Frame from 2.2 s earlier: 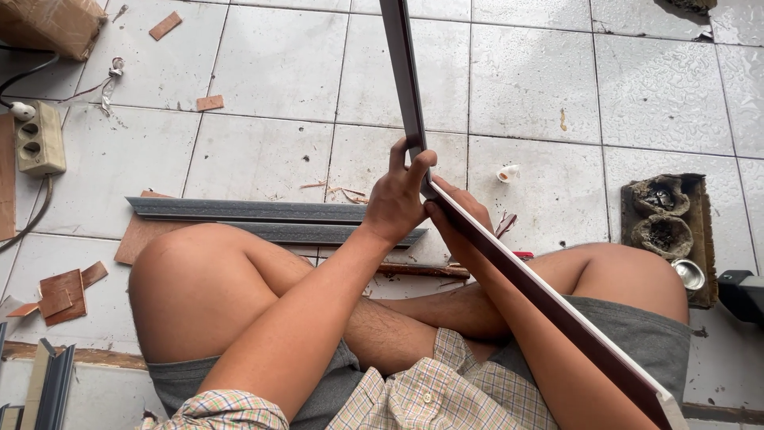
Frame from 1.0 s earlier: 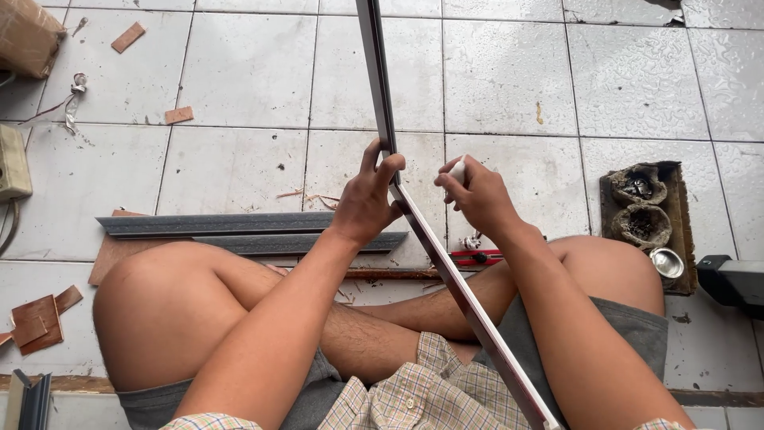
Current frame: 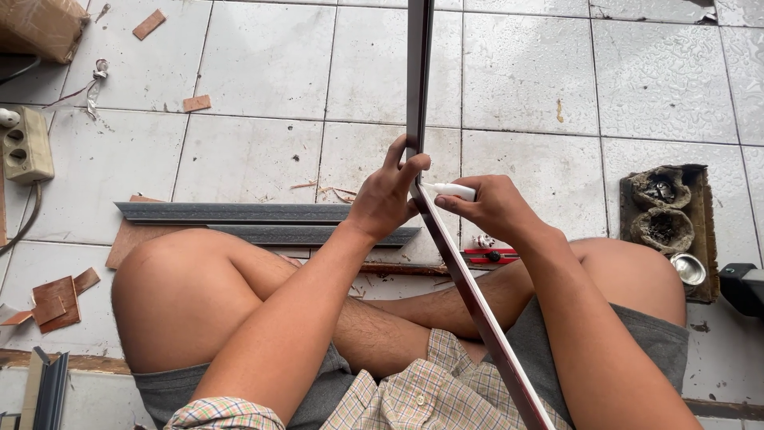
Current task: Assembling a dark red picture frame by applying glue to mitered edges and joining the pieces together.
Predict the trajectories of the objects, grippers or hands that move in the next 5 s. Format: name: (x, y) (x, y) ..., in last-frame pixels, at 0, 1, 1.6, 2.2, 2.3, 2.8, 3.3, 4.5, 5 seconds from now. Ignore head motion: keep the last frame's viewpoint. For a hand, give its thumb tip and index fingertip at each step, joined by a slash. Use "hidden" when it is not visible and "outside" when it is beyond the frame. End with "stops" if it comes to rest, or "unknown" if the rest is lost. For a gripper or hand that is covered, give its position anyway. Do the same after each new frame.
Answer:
small white glue bottle: (454, 191) (452, 192) (452, 193) (451, 193) (451, 193) (466, 186) (491, 161) (483, 164) (483, 164)
right hand: (442, 205)/(445, 197) (438, 201)/(448, 207) (437, 201)/(449, 210) (437, 202)/(448, 211) (437, 202)/(448, 211) (452, 187)/(455, 195) (477, 167)/(478, 158) (471, 174)/(473, 164) (471, 173)/(472, 163)

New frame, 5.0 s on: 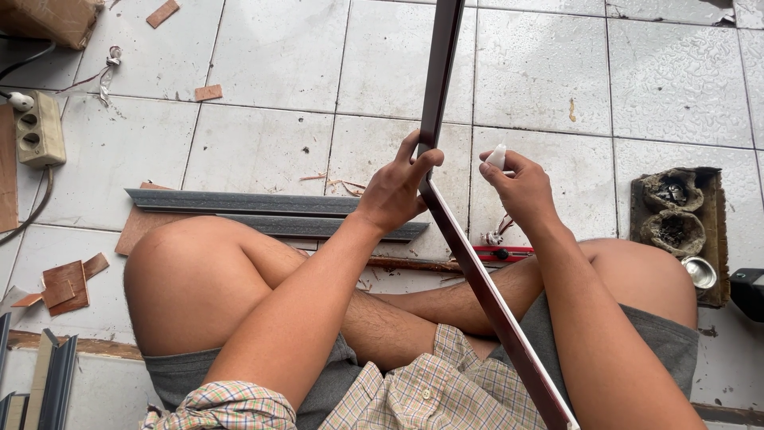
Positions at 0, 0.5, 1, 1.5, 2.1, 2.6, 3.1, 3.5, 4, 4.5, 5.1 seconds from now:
L-shaped dark red frame half: (427, 186) (427, 186) (431, 177) (427, 159) (438, 170) stops
small white glue bottle: (497, 159) (495, 159) (495, 159) (491, 162) (480, 175) (481, 176) (482, 177) (480, 177) (482, 176) (486, 175) (505, 160)
left hand: (422, 187)/(437, 165) (422, 189)/(436, 166) (424, 186)/(425, 165) (442, 177)/(416, 140) (447, 189)/(434, 150) stops
right hand: (483, 168)/(485, 158) (483, 169)/(484, 159) (483, 168)/(485, 156) (478, 172)/(474, 165) (468, 186)/(468, 183) (469, 186)/(470, 187) (469, 184)/(471, 190) (467, 183)/(470, 192) (471, 183)/(473, 189) (475, 183)/(477, 187) (498, 163)/(496, 162)

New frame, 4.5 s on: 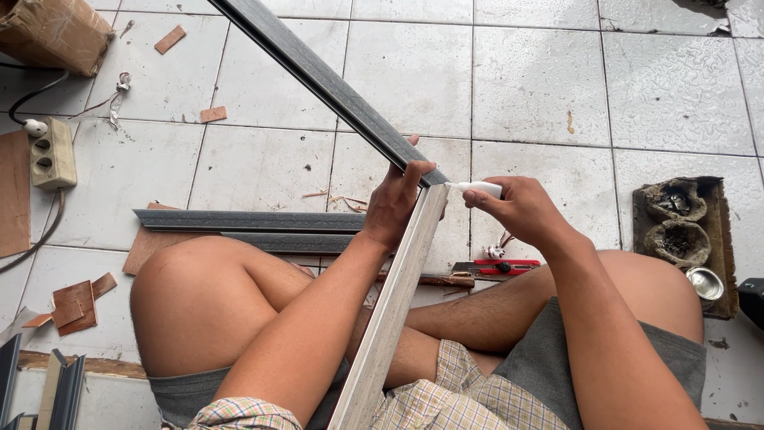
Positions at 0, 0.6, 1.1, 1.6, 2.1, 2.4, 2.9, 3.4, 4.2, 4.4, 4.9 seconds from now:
L-shaped dark red frame half: (434, 185) (435, 183) (437, 180) (441, 181) (440, 183) (437, 185) (410, 174) (403, 187) (446, 215) (447, 213) (443, 199)
small white glue bottle: (481, 189) (499, 174) (521, 188) (518, 189) stops
left hand: (440, 200)/(430, 165) (441, 202)/(429, 165) (445, 198)/(429, 164) (450, 202)/(435, 162) (447, 203)/(436, 164) (444, 198)/(439, 164) (407, 182)/(407, 169) (405, 197)/(396, 171) (403, 140)/(407, 141) (401, 139)/(404, 142) (390, 141)/(387, 144)
right hand: (470, 197)/(473, 200) (493, 177)/(491, 176) (510, 200)/(516, 184) (479, 165)/(484, 167) (451, 166)/(475, 167) (442, 169)/(465, 170) (488, 175)/(472, 203) (414, 212)/(431, 164) (561, 148)/(506, 155) (545, 149)/(496, 148) (426, 196)/(438, 204)

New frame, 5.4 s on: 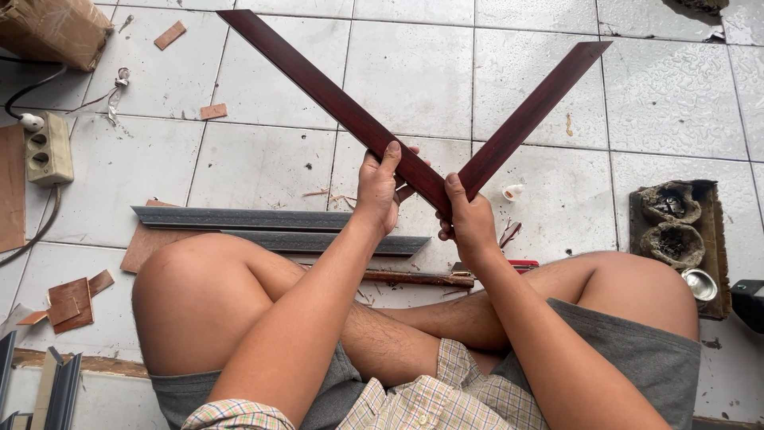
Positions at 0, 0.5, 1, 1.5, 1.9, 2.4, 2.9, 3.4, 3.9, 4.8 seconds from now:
L-shaped dark red frame half: (452, 203) (438, 194) (446, 209) (459, 209) (456, 207) (448, 206) (451, 204) (440, 198) (430, 179) (430, 179)
left hand: (394, 139)/(391, 144) (379, 136)/(377, 141) (392, 143)/(390, 148) (411, 139)/(412, 147) (468, 195)/(438, 187) (427, 168)/(431, 196) (399, 162)/(404, 170) (372, 161)/(385, 171) (380, 158)/(384, 166) (435, 209)/(422, 179)
right hand: (452, 172)/(446, 202) (518, 177)/(471, 189) (450, 176)/(462, 170) (519, 170)/(475, 176) (517, 169)/(475, 177) (504, 160)/(461, 173) (504, 162)/(464, 174) (483, 161)/(443, 170) (475, 173)/(459, 177) (497, 172)/(469, 187)

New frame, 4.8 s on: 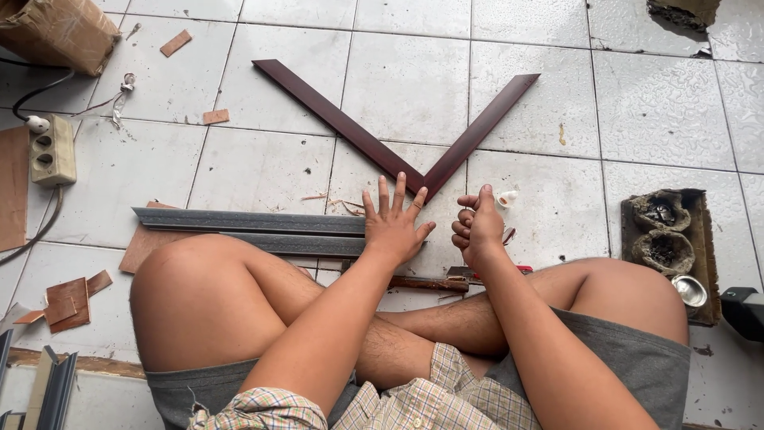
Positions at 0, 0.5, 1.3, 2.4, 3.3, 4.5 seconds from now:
short dark red frame strip with grey back: (316, 245) (316, 245) (297, 247) (336, 156) (480, 175) (462, 150)
left hand: (433, 220)/(420, 191) (439, 228)/(422, 194) (345, 151)/(371, 178) (394, 180)/(383, 179) (366, 168)/(373, 178) (337, 158)/(351, 169)
right hand: (493, 185)/(465, 200) (492, 186)/(465, 201) (405, 251)/(405, 228) (431, 201)/(438, 227) (512, 164)/(514, 193) (628, 198)/(606, 181)

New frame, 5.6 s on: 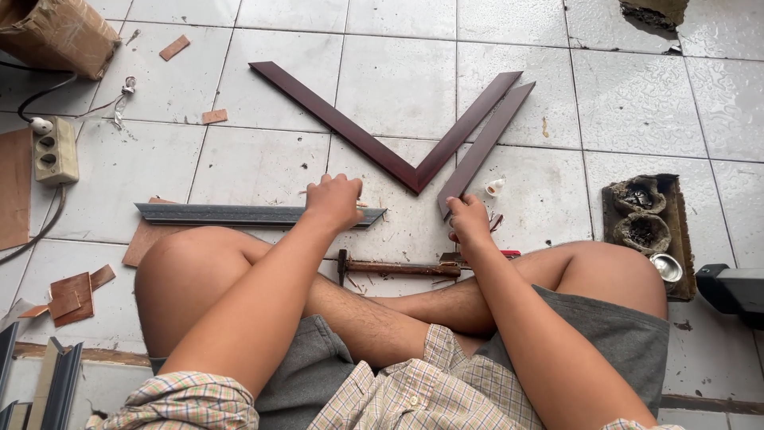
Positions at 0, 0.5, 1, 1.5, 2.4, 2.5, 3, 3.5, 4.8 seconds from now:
long dark red frame strip with grey back: (261, 215) (279, 211) (305, 202) (324, 172) (356, 140) (346, 140) (328, 154) stops
left hand: (356, 211)/(354, 198) (356, 222)/(360, 201) (378, 210)/(391, 200) (388, 187)/(401, 174) (422, 263)/(411, 225) (406, 270)/(407, 243) (318, 211)/(287, 225) (289, 172)/(262, 224) (414, 236)/(421, 177)
right hand: (449, 201)/(461, 200) (414, 206)/(419, 204) (418, 197)/(412, 200) (453, 176)/(432, 200) (445, 186)/(436, 192) (430, 196)/(422, 202) (419, 211)/(417, 208) (407, 214)/(407, 208) (449, 206)/(459, 185)

